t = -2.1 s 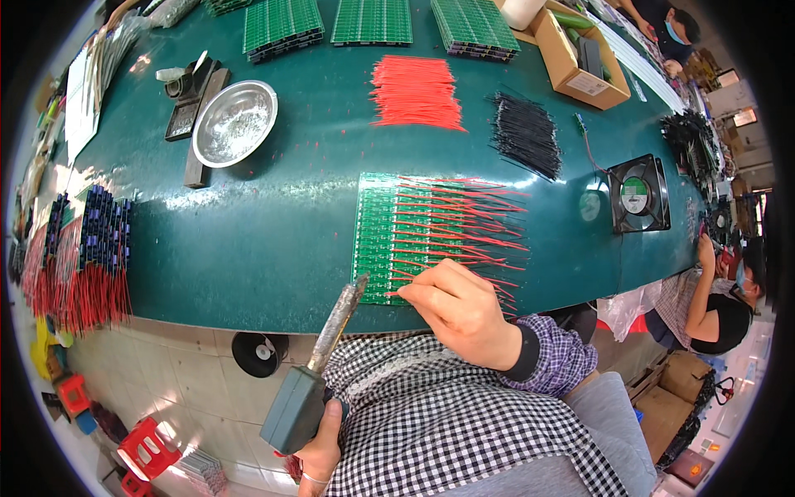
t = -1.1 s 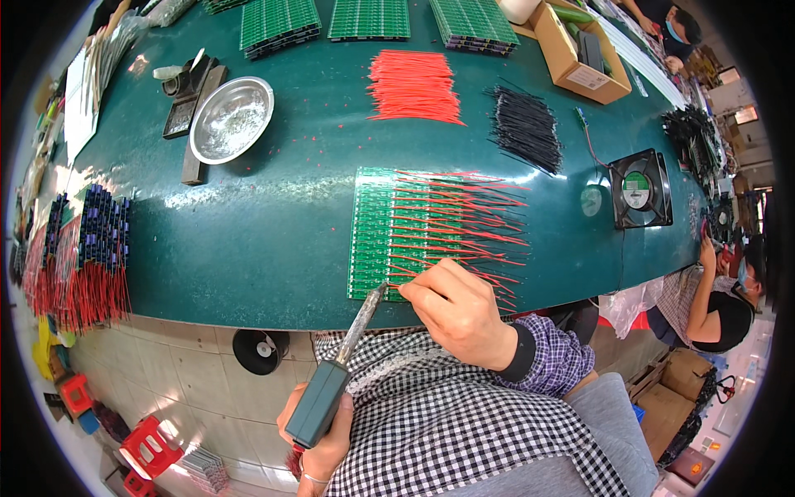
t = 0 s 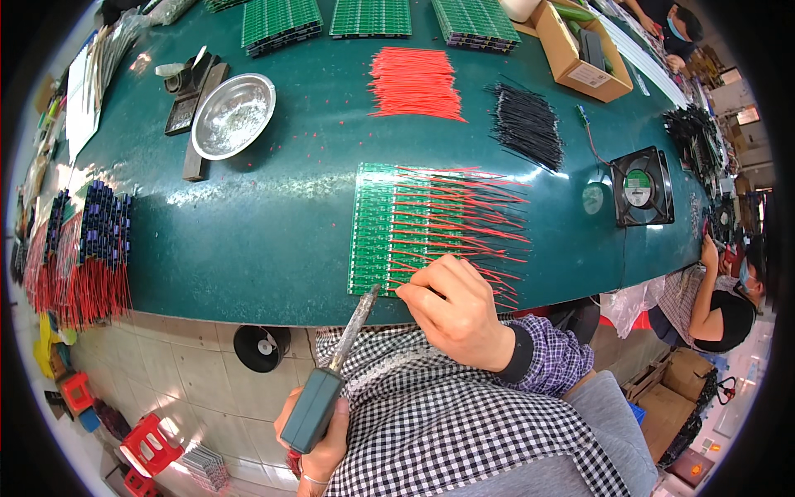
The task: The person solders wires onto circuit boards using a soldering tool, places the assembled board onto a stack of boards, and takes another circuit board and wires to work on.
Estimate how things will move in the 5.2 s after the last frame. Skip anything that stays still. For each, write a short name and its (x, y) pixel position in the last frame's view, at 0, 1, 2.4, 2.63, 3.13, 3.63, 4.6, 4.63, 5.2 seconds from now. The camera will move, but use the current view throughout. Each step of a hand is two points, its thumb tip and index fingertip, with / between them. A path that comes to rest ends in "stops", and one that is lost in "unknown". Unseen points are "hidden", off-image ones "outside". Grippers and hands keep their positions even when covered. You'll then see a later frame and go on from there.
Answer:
dark green soldering gun: (319, 395) (313, 400) (212, 277) (223, 270) (222, 276) (236, 294) (300, 293) (303, 295) (315, 292)
small bunch of black wires: hidden hidden (520, 140) (520, 140) (520, 138) (460, 129) (428, 185) stops
red wire: (395, 292) (395, 293) (425, 303) stops
left hand: (339, 402)/(325, 394) (337, 405)/(320, 397) (248, 281)/(226, 267) (265, 276)/(247, 269) (258, 279)/(239, 267) (271, 301)/(242, 283) (323, 319)/(297, 289) (326, 320)/(301, 291) (335, 311)/(319, 298)
right hand: (410, 298)/(407, 291) (412, 303)/(406, 293) (520, 158)/(524, 147) (522, 151)/(524, 149) (535, 152)/(533, 139) (484, 165)/(483, 155) (424, 201)/(412, 176) (424, 201)/(411, 177) (422, 206)/(409, 182)

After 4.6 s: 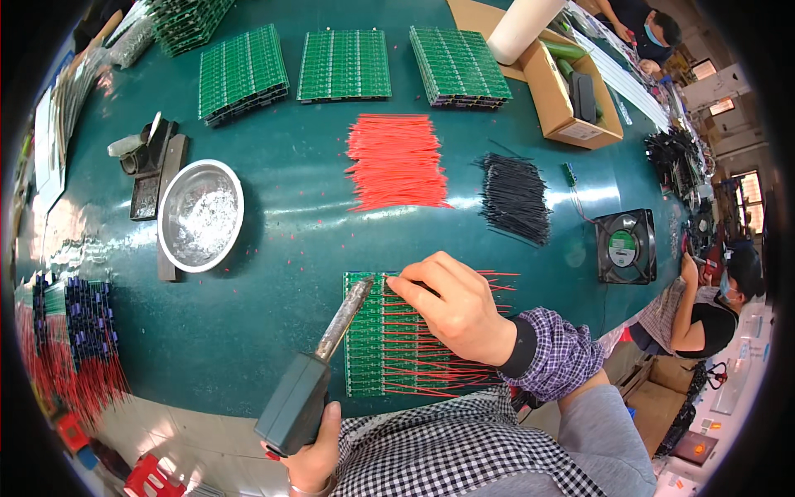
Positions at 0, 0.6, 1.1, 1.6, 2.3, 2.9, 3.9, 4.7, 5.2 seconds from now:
dark green soldering gun: (302, 388) (314, 386) (303, 395) (307, 397) (313, 397) (315, 391) (306, 403) stops
small bunch of black wires: (416, 285) (416, 286) (415, 286) (418, 298) (416, 298) (416, 297) (419, 309) stops
left hand: (327, 408)/(300, 385) (335, 401)/(319, 392) (326, 407)/(303, 391) (332, 411)/(315, 398) (336, 412)/(318, 400) (335, 406)/(320, 398) (332, 416)/(310, 403) (338, 414)/(323, 404) (335, 417)/(319, 407)
right hand: (413, 298)/(399, 279) (411, 303)/(397, 283) (409, 303)/(401, 283) (410, 311)/(399, 289) (409, 310)/(397, 290) (409, 309)/(398, 289) (411, 320)/(398, 298) stops

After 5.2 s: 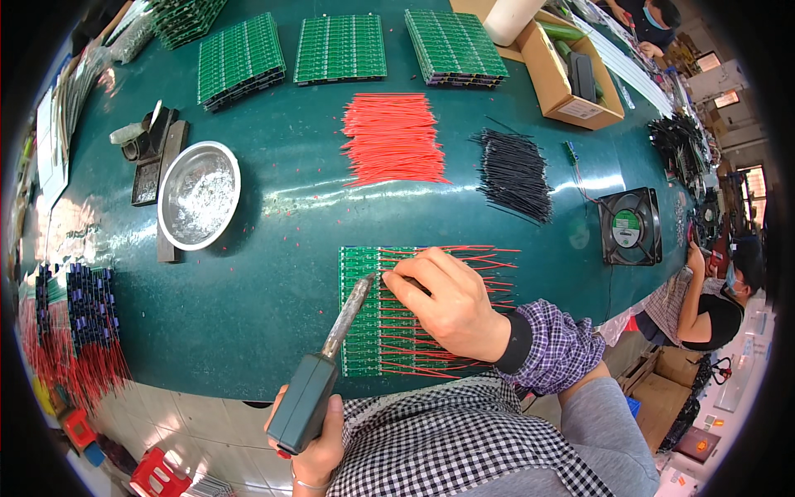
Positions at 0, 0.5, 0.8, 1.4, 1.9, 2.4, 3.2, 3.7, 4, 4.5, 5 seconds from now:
dark green soldering gun: (309, 386) (313, 382) (308, 387) (308, 391) (315, 390) (310, 397) (315, 397) (315, 399) (310, 404) (312, 404) (319, 403)
small bunch of black wires: (414, 282) (414, 282) (414, 283) (416, 291) (415, 290) (415, 291) (416, 299) (415, 299) (415, 298) (416, 308) (417, 309)
left hand: (332, 400)/(316, 389) (336, 395)/(321, 385) (333, 400)/(317, 390) (332, 402)/(315, 391) (337, 403)/(321, 393) (332, 408)/(317, 399) (335, 409)/(322, 400) (337, 411)/(322, 401) (333, 413)/(313, 401) (336, 416)/(313, 399) (339, 416)/(320, 401)
right hand: (407, 297)/(393, 274) (407, 296)/(394, 275) (406, 295)/(395, 274) (408, 300)/(393, 283) (406, 302)/(397, 283) (407, 304)/(397, 283) (407, 311)/(394, 292) (407, 312)/(394, 291) (405, 310)/(398, 292) (409, 322)/(393, 300) (410, 323)/(393, 300)

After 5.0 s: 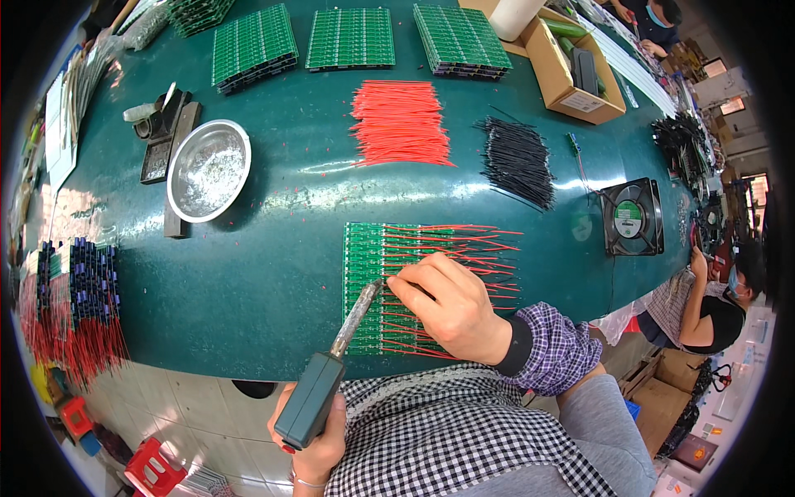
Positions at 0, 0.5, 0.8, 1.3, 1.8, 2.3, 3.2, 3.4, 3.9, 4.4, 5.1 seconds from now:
dark green soldering gun: (317, 385) (309, 392) (311, 394) (317, 392) (310, 398) (308, 400) (316, 399) (318, 397) (310, 404) (312, 405) (318, 404)
small bunch of black wires: (419, 288) (418, 291) (419, 297) (418, 297) (417, 297) (419, 308) (418, 307) (418, 306) (418, 306) (420, 315) (420, 314)
left hand: (337, 400)/(317, 383) (332, 405)/(317, 392) (333, 405)/(318, 392) (337, 405)/(323, 393) (332, 409)/(315, 397) (332, 411)/(316, 400) (337, 410)/(323, 400) (337, 410)/(325, 400) (333, 415)/(318, 404) stops
right hand: (411, 303)/(395, 278) (410, 304)/(395, 282) (409, 309)/(396, 289) (408, 311)/(395, 289) (409, 310)/(394, 288) (411, 319)/(396, 298) (409, 319)/(395, 298) (408, 318)/(394, 297) (410, 317)/(395, 297) (411, 326)/(397, 307) (410, 325)/(396, 307)

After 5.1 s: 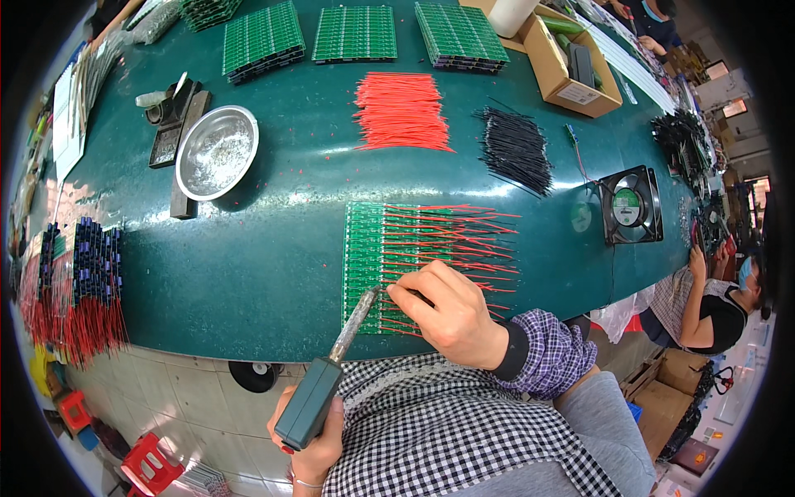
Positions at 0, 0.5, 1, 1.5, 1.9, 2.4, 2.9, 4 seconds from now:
dark green soldering gun: (316, 389) (308, 397) (314, 397) (312, 400) (304, 404) (311, 403) (315, 403) (225, 425)
left hand: (334, 400)/(321, 392) (331, 407)/(315, 397) (334, 408)/(321, 399) (334, 409)/(320, 401) (329, 413)/(314, 404) (332, 412)/(317, 402) (336, 412)/(323, 404) (251, 400)/(215, 383)
right hand: (410, 307)/(396, 288) (412, 306)/(397, 288) (412, 314)/(398, 297) (409, 313)/(399, 297) (413, 319)/(396, 294) (408, 321)/(396, 302) (407, 318)/(397, 303) (420, 314)/(411, 297)

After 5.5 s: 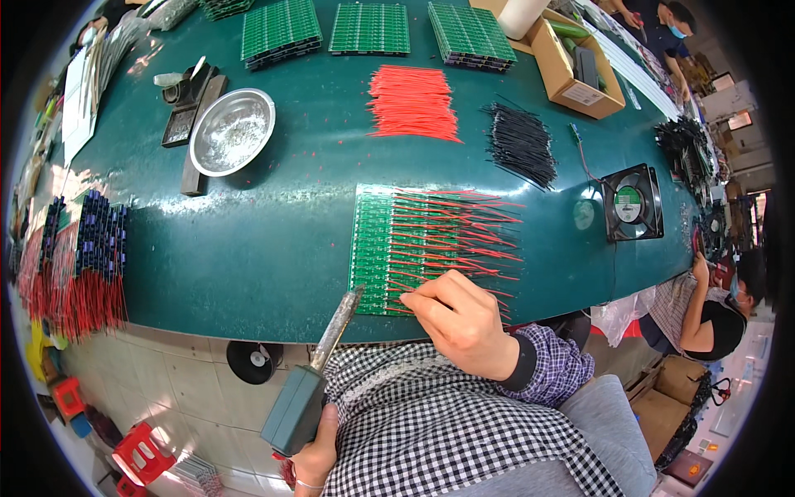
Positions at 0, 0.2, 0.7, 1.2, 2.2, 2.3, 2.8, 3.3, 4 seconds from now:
dark green soldering gun: (299, 396) (311, 396) (318, 394) (309, 402) (319, 402) (320, 401) (322, 402) (312, 407) (313, 409)
left hand: (325, 409)/(301, 390) (334, 406)/(318, 397) (337, 408)/(324, 399) (335, 411)/(320, 404) (338, 414)/(325, 405) stops
right hand: (420, 310)/(410, 298) (420, 308)/(412, 300) (422, 310)/(414, 301) (421, 310)/(413, 301) (418, 313)/(410, 305) (418, 314)/(410, 304) (416, 313)/(409, 304) (436, 319)/(423, 304) (401, 319)/(404, 314)

